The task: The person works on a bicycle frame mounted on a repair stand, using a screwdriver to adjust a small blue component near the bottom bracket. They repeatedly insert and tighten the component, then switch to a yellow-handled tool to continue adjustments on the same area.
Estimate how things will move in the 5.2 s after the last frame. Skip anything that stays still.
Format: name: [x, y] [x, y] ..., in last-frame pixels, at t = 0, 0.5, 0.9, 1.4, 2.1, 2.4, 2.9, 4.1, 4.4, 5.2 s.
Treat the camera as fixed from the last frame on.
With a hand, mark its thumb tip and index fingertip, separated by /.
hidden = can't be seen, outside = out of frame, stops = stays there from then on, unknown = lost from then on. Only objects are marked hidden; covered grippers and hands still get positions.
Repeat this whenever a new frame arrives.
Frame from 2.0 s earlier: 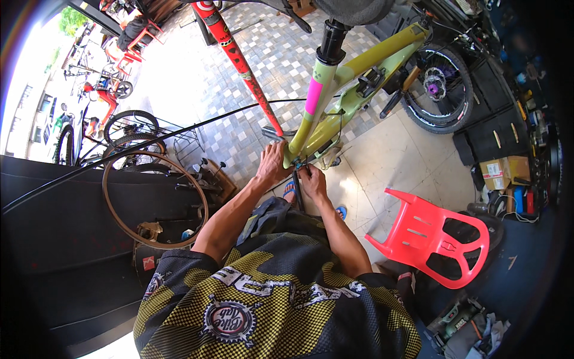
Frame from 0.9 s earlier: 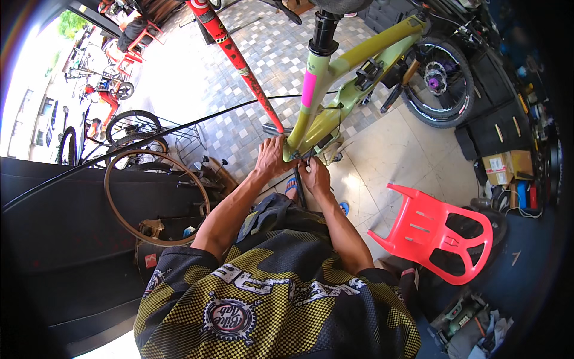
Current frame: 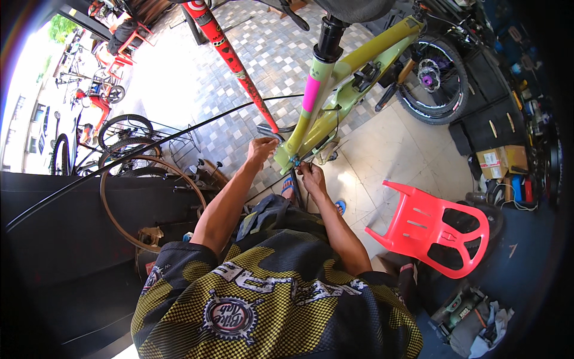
blue bearing press tool with threaded bolt: [296, 162] [300, 163] [300, 163] [303, 164] [301, 168] [303, 166] [303, 165] [337, 197] [349, 208] [370, 233]
long black hex key: [309, 165] [314, 165] [315, 167] [318, 170] [313, 173] [311, 169] [310, 166] [333, 211] [347, 223] [381, 222]
blue and black bearing press cup: hidden hidden hidden hidden hidden hidden [300, 162] [333, 197] [345, 207] [367, 230]
left hand: [278, 140]/[277, 142] [282, 144]/[280, 145] [285, 144]/[282, 148] [286, 145]/[282, 149] [283, 149]/[283, 150] [281, 147]/[285, 146] [279, 145]/[285, 145] [273, 148]/[277, 142] [253, 177]/[255, 173] [364, 232]/[365, 225]
right hand: [301, 162]/[298, 169] [304, 169]/[307, 168] [305, 170]/[307, 170] [306, 170]/[309, 169] [305, 172]/[305, 173] [307, 167]/[303, 173] [294, 164]/[304, 157] [335, 199]/[341, 195] [346, 209]/[351, 205] [366, 236]/[377, 226]

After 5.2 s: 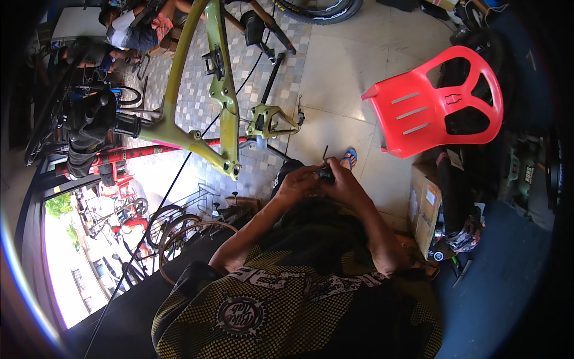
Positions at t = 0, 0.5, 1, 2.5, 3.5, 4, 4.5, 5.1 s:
blue bearing press tool with threaded bolt: [325, 175] [337, 147] [332, 77] outside hidden hidden hidden hidden
long black hex key: [325, 158] [344, 138] [348, 82] outside hidden hidden hidden hidden
blue and black bearing press cup: [318, 175] [329, 146] [324, 76] outside hidden hidden outside hidden
left hand: [316, 178]/[320, 169] [335, 156]/[332, 138] [325, 84]/[325, 67] outside unknown
right hand: [317, 182]/[325, 164] [339, 157]/[338, 140] [337, 84]/[331, 73] outside unknown

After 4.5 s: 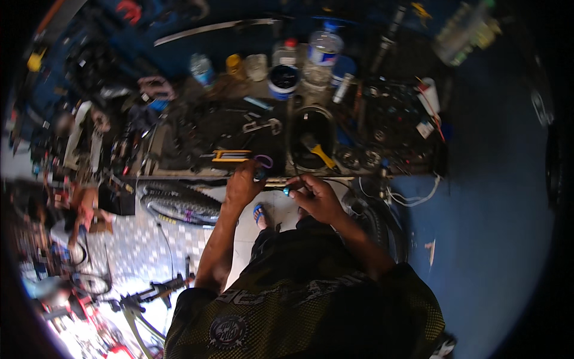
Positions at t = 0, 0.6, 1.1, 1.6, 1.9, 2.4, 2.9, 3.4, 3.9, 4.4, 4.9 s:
blue bearing press tool with threaded bolt: [287, 190] [343, 195] [389, 195] [403, 202] [402, 201] [401, 195] [401, 192] [403, 186] [405, 190] [405, 184] [396, 169]
long black hex key: [299, 179] [358, 193] [401, 201] [413, 206] [411, 206] [409, 200] [410, 196] [408, 198] [409, 202] [410, 195] [404, 178]
blue and black bearing press cup: [259, 174] [267, 148] hidden hidden hidden hidden hidden hidden hidden hidden hidden
round blue bearing press adapter: hidden hidden hidden hidden hidden hidden hidden hidden [373, 121] [379, 120] [365, 147]
left hand: [264, 179]/[257, 164] [276, 157]/[270, 146] [377, 130]/[372, 120] [375, 136]/[366, 126] [384, 150]/[371, 131] [379, 141]/[364, 128] [372, 132]/[366, 127] [375, 137]/[366, 128] [376, 136]/[365, 126] [383, 130]/[378, 128] [368, 136]/[371, 137]
right hand: [292, 196]/[290, 186] [344, 201]/[348, 191] [390, 201]/[394, 193] [403, 206]/[405, 200] [402, 204]/[404, 198] [401, 197]/[403, 192] [401, 196]/[403, 191] [405, 189]/[405, 183] [406, 193]/[406, 187] [405, 188]/[407, 182] [398, 171]/[397, 164]

